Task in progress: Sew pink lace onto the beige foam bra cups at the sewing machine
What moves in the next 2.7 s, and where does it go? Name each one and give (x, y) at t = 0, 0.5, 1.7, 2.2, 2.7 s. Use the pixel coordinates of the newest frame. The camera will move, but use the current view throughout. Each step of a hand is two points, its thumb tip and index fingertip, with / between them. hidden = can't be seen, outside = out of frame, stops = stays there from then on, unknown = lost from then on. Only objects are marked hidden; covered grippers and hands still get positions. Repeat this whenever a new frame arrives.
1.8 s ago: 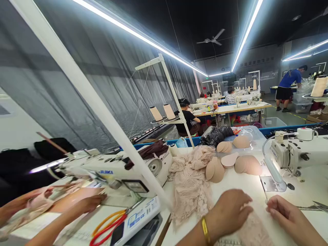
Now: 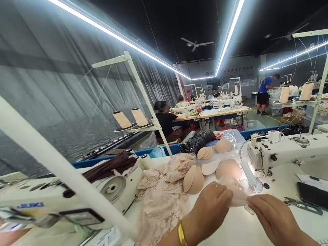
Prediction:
lace-covered bra cup: (236, 194) (246, 196) (251, 198) stops
left hand: (224, 203)/(228, 206) (245, 206)/(243, 208) (253, 199)/(248, 199) unknown
right hand: (255, 209)/(245, 202) (259, 204)/(255, 212) (264, 199)/(256, 200) stops

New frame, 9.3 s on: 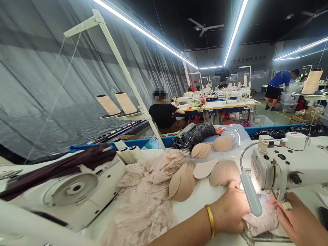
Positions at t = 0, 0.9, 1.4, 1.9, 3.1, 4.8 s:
left hand: (246, 219)/(248, 217) (265, 236)/(258, 218) (259, 243)/(256, 217) unknown
right hand: (278, 210)/(271, 209) (269, 224)/(263, 219) (268, 224)/(266, 204) (282, 210)/(267, 207) (271, 225)/(262, 220) (281, 215)/(280, 214)

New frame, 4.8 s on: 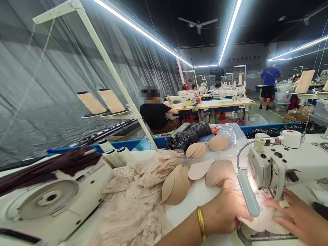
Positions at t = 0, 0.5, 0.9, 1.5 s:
right hand: (277, 212)/(276, 212) (276, 220)/(272, 220) (276, 228)/(273, 227) (267, 216)/(256, 207)

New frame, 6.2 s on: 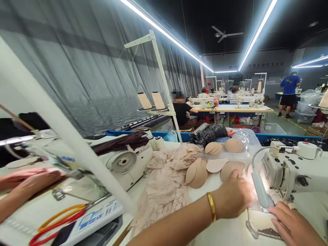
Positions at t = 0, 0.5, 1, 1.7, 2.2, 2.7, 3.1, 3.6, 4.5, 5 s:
lace-covered bra cup: (252, 191) (246, 175) stops
pink lace piece: hidden (184, 241) outside outside outside outside outside outside (240, 202) (237, 198)
beige foam bra cup: (193, 172) (193, 172) (193, 172) (193, 172) (193, 172) (193, 178) (223, 223) outside (248, 213) (250, 214)
left hand: (250, 202)/(246, 201) (176, 221)/(172, 217) (215, 242)/(212, 243) (227, 237)/outside (221, 230)/(221, 227) (190, 178)/(196, 169) (208, 203)/(209, 204) outside/(255, 242) (245, 231)/(244, 230) (251, 228)/(246, 227)

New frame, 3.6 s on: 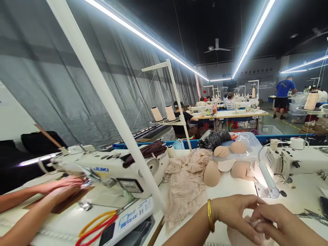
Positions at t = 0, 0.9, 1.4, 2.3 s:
pink lace piece: (246, 236) (249, 192) (246, 189) (245, 189)
beige foam bra cup: (252, 224) (257, 198) (259, 199) (260, 199)
left hand: outside/(265, 212) (256, 215)/(255, 214) (261, 210)/(257, 210) (264, 208)/(258, 210)
right hand: (254, 224)/(252, 233) (266, 204)/(261, 210) (274, 209)/(268, 216) (277, 210)/(267, 209)

